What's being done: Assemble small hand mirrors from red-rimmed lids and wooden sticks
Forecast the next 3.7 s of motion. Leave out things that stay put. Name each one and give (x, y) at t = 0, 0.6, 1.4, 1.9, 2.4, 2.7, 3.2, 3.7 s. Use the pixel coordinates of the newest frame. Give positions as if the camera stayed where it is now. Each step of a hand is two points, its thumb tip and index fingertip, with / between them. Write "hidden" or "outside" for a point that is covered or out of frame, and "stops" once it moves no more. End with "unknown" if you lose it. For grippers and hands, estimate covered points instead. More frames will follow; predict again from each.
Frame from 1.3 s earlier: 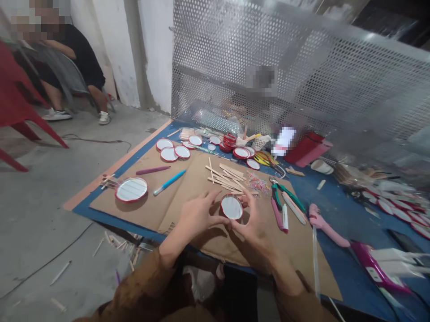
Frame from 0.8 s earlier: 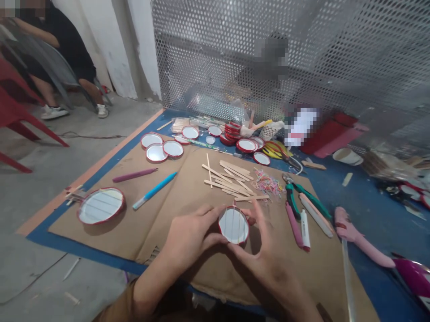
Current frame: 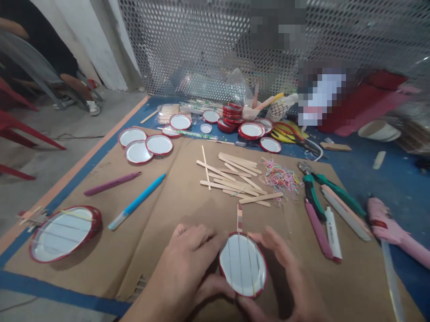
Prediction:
red-rimmed lid with rubber bands and stick handle: (243, 265) (242, 270) (241, 256) (239, 255) (238, 254) stops
left hand: (248, 296)/(234, 236) (242, 301)/(233, 242) (244, 280)/(228, 233) (241, 273)/(227, 234) (226, 270)/(227, 237) (224, 284)/(222, 217) (202, 235)/(209, 233) (200, 237)/(206, 238)
right hand: (244, 277)/(266, 227) (242, 289)/(251, 242) (243, 274)/(253, 233) (237, 272)/(248, 232) (237, 265)/(245, 231) (236, 271)/(246, 223) (276, 220)/(262, 211) (200, 170)/(206, 167)

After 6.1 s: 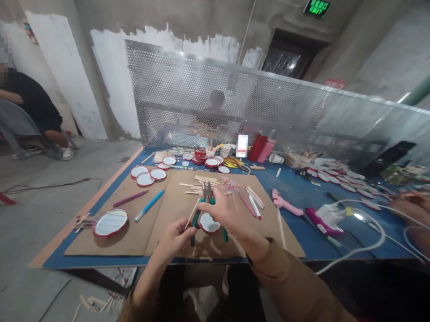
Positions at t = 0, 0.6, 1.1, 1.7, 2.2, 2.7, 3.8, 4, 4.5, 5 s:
green-handled cutting pliers: (208, 206) (211, 216) (233, 233) (231, 237) (229, 237) (230, 237) (229, 241) (228, 243) (227, 241) (225, 241)
thin wooden stick: (191, 215) (182, 208) (204, 217) (206, 220) (209, 223) stops
left hand: (199, 225)/(198, 227) (187, 219)/(185, 231) (199, 224)/(204, 233) (201, 227)/(206, 235) (203, 229)/(208, 238) (204, 229)/(209, 239) (202, 232)/(197, 240) (201, 233)/(194, 242) stops
right hand: (201, 202)/(206, 196) (194, 227)/(195, 209) (225, 245)/(223, 238) (227, 252)/(224, 241) (226, 253)/(223, 242) (225, 252)/(221, 241) (227, 253)/(223, 240) (227, 255)/(222, 246) (225, 254)/(221, 244) (222, 252)/(218, 248)

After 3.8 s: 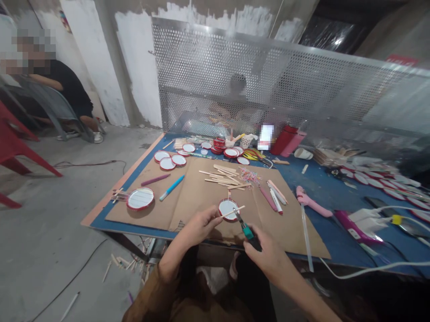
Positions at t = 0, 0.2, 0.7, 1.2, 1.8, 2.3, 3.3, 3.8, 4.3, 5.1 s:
right hand: (245, 241)/(240, 229) (245, 242)/(239, 234) (243, 242)/(239, 231) (241, 239)/(236, 235) (244, 239)/(242, 234) (245, 242)/(238, 237) (241, 242)/(235, 236) (240, 246)/(235, 242) stops

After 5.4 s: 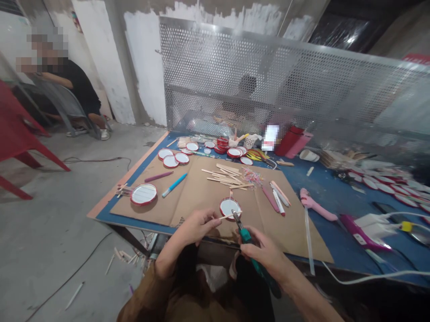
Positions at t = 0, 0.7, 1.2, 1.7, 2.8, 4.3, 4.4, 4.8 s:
green-handled cutting pliers: (245, 234) (243, 239) (241, 235) (254, 236) (243, 220) (262, 223) (285, 201) (283, 179)
thin wooden stick: (228, 216) (225, 220) (219, 217) (207, 188) hidden (214, 198) stops
short wooden stick piece: hidden hidden (238, 213) (253, 210) (238, 198) hidden hidden hidden
left hand: (221, 220)/(217, 227) (220, 222)/(219, 230) (217, 216)/(213, 226) (205, 189)/(207, 194) (224, 207)/(220, 208) (220, 200)/(219, 212) (218, 202)/(215, 214) (217, 201)/(216, 210)
right hand: (239, 245)/(237, 238) (242, 247)/(232, 239) (251, 245)/(227, 235) (255, 248)/(238, 231) (236, 223)/(230, 221) (260, 230)/(252, 219) (278, 206)/(279, 200) (278, 184)/(284, 182)

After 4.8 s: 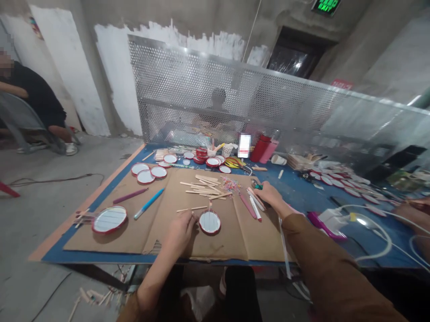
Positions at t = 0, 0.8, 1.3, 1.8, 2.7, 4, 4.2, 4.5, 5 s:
pink hot glue gun: (285, 206) (285, 206) (285, 206) (285, 206) hidden (232, 240) (231, 241) stops
left hand: (196, 215)/(196, 225) (203, 227)/(208, 225) (202, 228)/(204, 230) (201, 230)/(202, 233) (197, 216)/(196, 224) (201, 221)/(204, 225) stops
right hand: (255, 190)/(261, 187) (199, 223)/(197, 227) (207, 221)/(208, 228) (212, 222)/(210, 229) unknown

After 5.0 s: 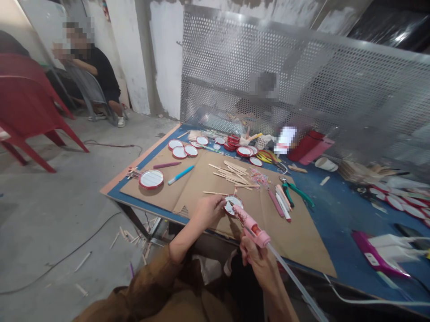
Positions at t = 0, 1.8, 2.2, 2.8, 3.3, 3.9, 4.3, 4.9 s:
red-rimmed lid with rubber bands and stick handle: (233, 206) (233, 206) (233, 206) (233, 206) (233, 206) (233, 206) (235, 207) (228, 219)
pink hot glue gun: (253, 227) hidden (329, 216) stops
short wooden stick piece: hidden (223, 194) (217, 189) (210, 184) (207, 183) (218, 193) (219, 194) (221, 194)
left hand: (224, 202)/(226, 208) (221, 194)/(219, 202) (216, 191)/(214, 198) (206, 187)/(208, 195) (204, 186)/(206, 192) (214, 195)/(214, 201) stops

